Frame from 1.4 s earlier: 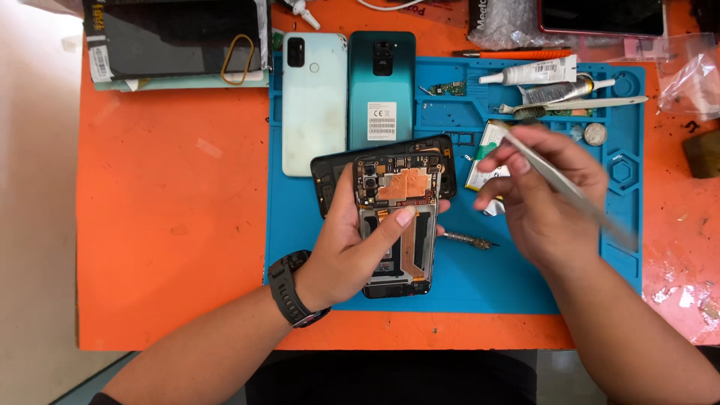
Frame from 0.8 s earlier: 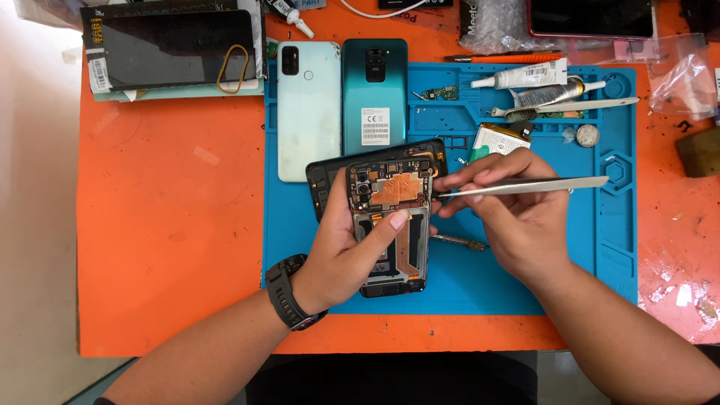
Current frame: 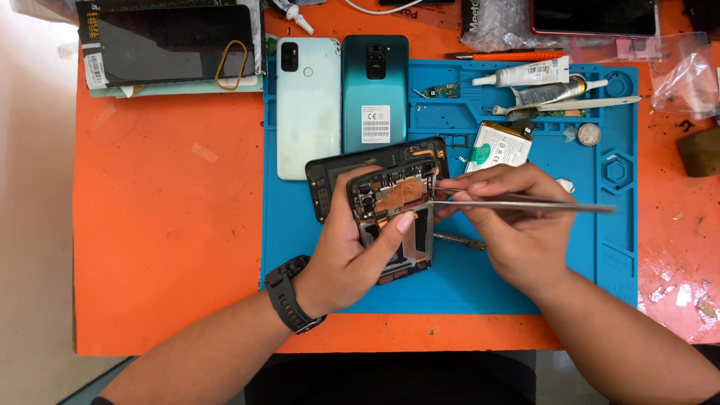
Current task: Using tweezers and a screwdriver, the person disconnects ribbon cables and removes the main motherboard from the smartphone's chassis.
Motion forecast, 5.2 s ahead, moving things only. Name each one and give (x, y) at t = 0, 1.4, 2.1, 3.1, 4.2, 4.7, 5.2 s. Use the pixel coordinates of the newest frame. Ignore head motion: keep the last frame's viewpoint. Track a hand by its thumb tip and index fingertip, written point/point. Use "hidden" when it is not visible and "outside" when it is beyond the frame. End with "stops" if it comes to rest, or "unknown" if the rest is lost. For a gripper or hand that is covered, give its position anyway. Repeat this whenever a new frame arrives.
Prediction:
opened smartphone chassis with exposed motherboard: (391, 223) (382, 230) (389, 240) (386, 244) (384, 236) (381, 235) (374, 222)
metal tweezers: (524, 206) (596, 196) (481, 266) (463, 283) (455, 269) (454, 264) (459, 190)
left hand: (404, 218)/(394, 170) (418, 229)/(395, 171) (426, 244)/(409, 187) (424, 247)/(400, 180) (421, 237)/(398, 178) (413, 235)/(394, 177) (406, 218)/(381, 161)
right hand: (461, 201)/(472, 194) (505, 177)/(496, 176) (442, 228)/(434, 215) (441, 236)/(440, 214) (438, 232)/(434, 211) (434, 216)/(428, 209) (461, 191)/(453, 183)

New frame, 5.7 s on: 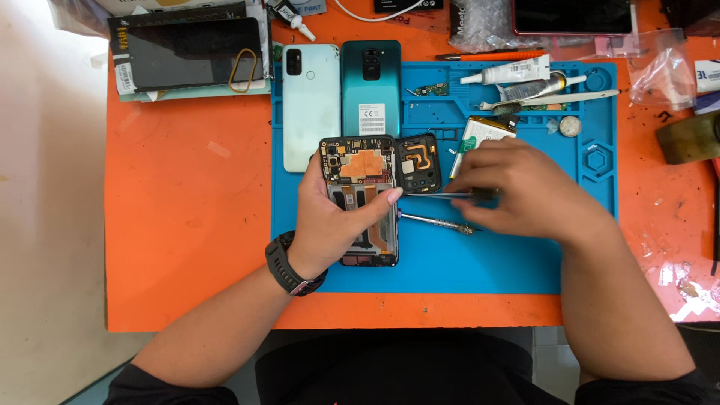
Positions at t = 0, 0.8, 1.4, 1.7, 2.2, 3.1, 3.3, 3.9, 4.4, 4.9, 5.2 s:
opened smartphone chassis with exposed motherboard: (362, 202) (383, 221) (387, 227) (387, 224) (382, 223) (377, 221) (379, 221) (378, 225) (372, 216) (366, 205) (365, 203)
metal tweezers: (450, 196) hidden hidden hidden hidden hidden (435, 202) stops
left hand: (391, 193)/(359, 145) (417, 217)/(399, 164) (423, 226)/(405, 177) (421, 220)/(405, 176) (416, 219)/(400, 169) (408, 214)/(391, 164) (409, 215)/(392, 163) (408, 215)/(395, 168) (399, 206)/(378, 158) (396, 194)/(371, 146) (386, 188)/(369, 145)
right hand: (454, 206)/(445, 195) (431, 211)/(423, 195) (431, 206)/(430, 196) (431, 207)/(429, 193) (428, 211)/(427, 192) (420, 208)/(423, 196) (428, 208)/(422, 187) (419, 207)/(424, 189) (409, 210)/(413, 195) (433, 232)/(436, 220) (444, 235)/(448, 231)

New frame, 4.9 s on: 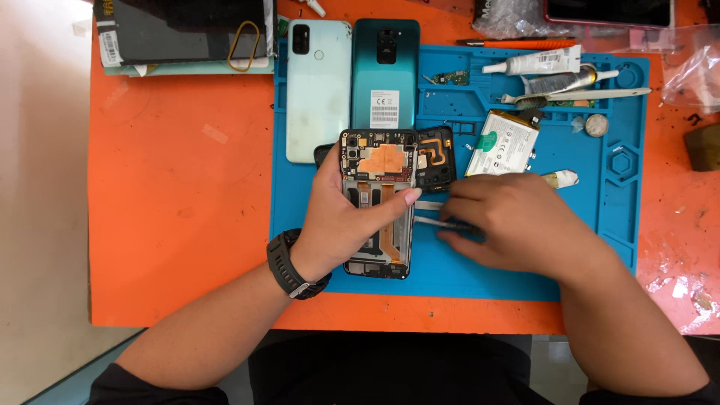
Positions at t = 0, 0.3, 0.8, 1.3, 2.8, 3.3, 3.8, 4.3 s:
opened smartphone chassis with exposed motherboard: (378, 204) (377, 202) (394, 216) (394, 218) (396, 221) stops
precision screwdriver with blue cap: (444, 224) (457, 230) (495, 175) (498, 184) (479, 197) (482, 203) (485, 204) (486, 199)
left hand: (411, 193)/(385, 139) (402, 187)/(383, 137) (424, 200)/(407, 159) (417, 194)/(406, 156) (420, 197)/(408, 156) (424, 204)/(414, 162) stops
right hand: (444, 233)/(448, 220) (458, 238)/(462, 234) (484, 186)/(546, 157) (483, 197)/(547, 180) (470, 209)/(503, 206) (490, 209)/(509, 211) (478, 216)/(521, 208) (485, 201)/(529, 193)

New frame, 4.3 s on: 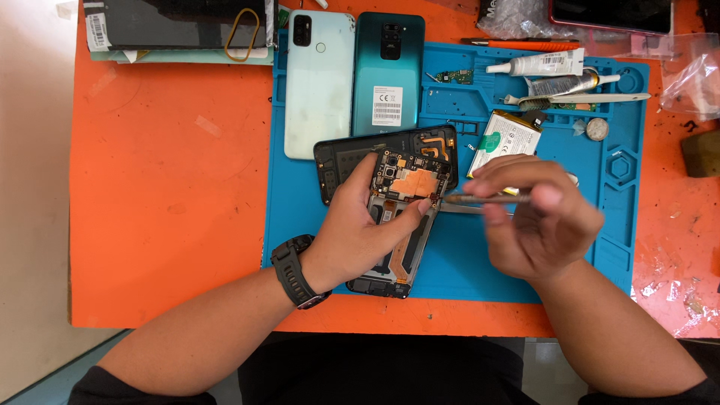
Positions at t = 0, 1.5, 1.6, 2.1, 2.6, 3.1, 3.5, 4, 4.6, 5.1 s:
opened smartphone chassis with exposed motherboard: (398, 224) (398, 225) (399, 224) (398, 223) (398, 224) (392, 216) (393, 220) (392, 216) (397, 215) (411, 243)
precision screwdriver with blue cap: (495, 199) (515, 154) (513, 154) (505, 154) (503, 153) (463, 179) (470, 199) (475, 182) (536, 147) (562, 198)
left hand: (427, 202)/(416, 159) (439, 215)/(434, 196) (440, 221)/(434, 197) (438, 220)/(439, 205) (439, 221)/(440, 208) (428, 207)/(431, 196) (430, 220)/(435, 204) (433, 217)/(432, 200) (412, 187)/(410, 131) (433, 213)/(438, 179)
right hand: (490, 202)/(542, 194) (493, 161)/(575, 103) (490, 163)/(572, 103) (486, 163)/(556, 110) (483, 164)/(551, 110) (445, 203)/(437, 183) (448, 218)/(441, 205) (460, 210)/(448, 198) (524, 159)/(614, 110) (544, 206)/(635, 203)

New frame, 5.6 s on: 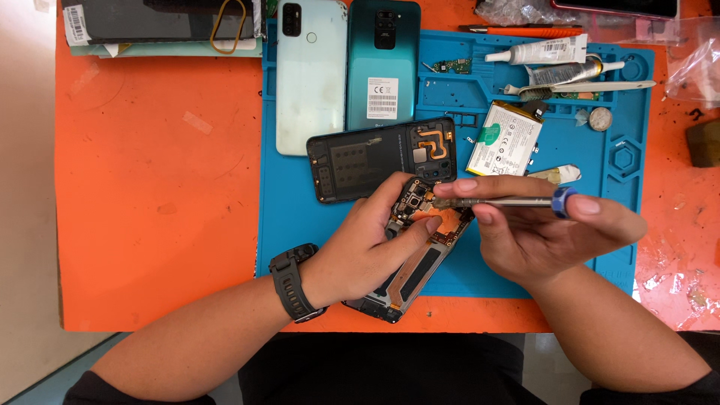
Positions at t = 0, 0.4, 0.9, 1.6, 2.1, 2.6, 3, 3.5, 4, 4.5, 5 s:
opened smartphone chassis with exposed motherboard: (409, 249) (408, 247) (408, 249) (407, 253) (406, 251) (404, 252) (402, 251) (402, 244) (383, 213) (368, 193) (362, 186)
precision screwdriver with blue cap: (503, 202) (475, 230) (469, 228) (483, 215) (480, 203) (476, 199) (469, 196) (514, 148) (412, 176) (396, 152) (385, 142)
left hand: (436, 220)/(443, 191) (432, 217)/(439, 198) (434, 216)/(439, 200) (437, 223)/(444, 193) (434, 219)/(441, 186) (436, 220)/(440, 193) (437, 217)/(440, 195) (430, 212)/(433, 175) (409, 181)/(419, 164) (375, 152)/(385, 146) (360, 140)/(373, 139)
right hand: (480, 210)/(569, 217) (481, 247)/(459, 206) (449, 228)/(499, 250) (478, 233)/(532, 227) (490, 206)/(529, 207) (462, 205)/(521, 198) (450, 201)/(511, 190) (486, 165)/(585, 117) (430, 197)/(434, 183) (434, 200)/(459, 164) (445, 177)/(457, 175)

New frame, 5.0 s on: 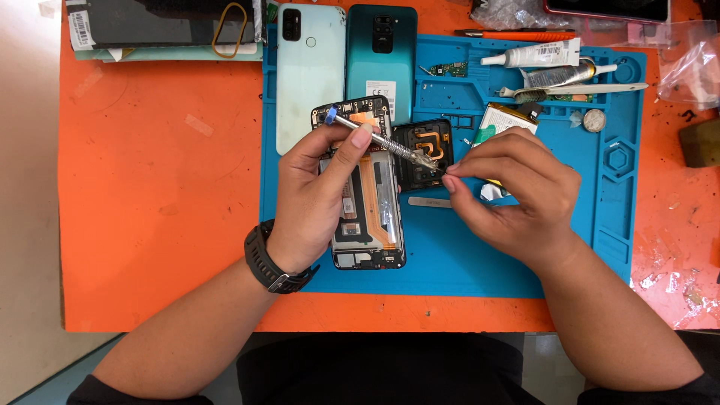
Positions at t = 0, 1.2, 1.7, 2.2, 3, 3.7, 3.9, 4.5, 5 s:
opened smartphone chassis with exposed motherboard: (361, 185) (350, 171) (377, 205) (392, 220) (364, 182) (382, 193) (378, 195) (402, 212) (401, 210)
precision screwdriver with blue cap: (384, 142) (362, 127) (406, 172) (426, 178) (450, 212) (474, 229) stops
left hand: (359, 140)/(372, 139) (338, 122)/(354, 113) (395, 170)/(406, 159) (420, 193)/(420, 150) (350, 138)/(337, 95) (390, 172)/(367, 113) (399, 182)/(369, 93) (408, 187)/(417, 147) (414, 200)/(440, 168)
right hand: (443, 176)/(455, 174) (424, 253)/(419, 251) (445, 197)/(458, 167) (432, 197)/(448, 158) (451, 223)/(448, 215) (457, 196)/(473, 170) (452, 178)/(469, 157) (458, 172)/(463, 156) (473, 213)/(474, 207)

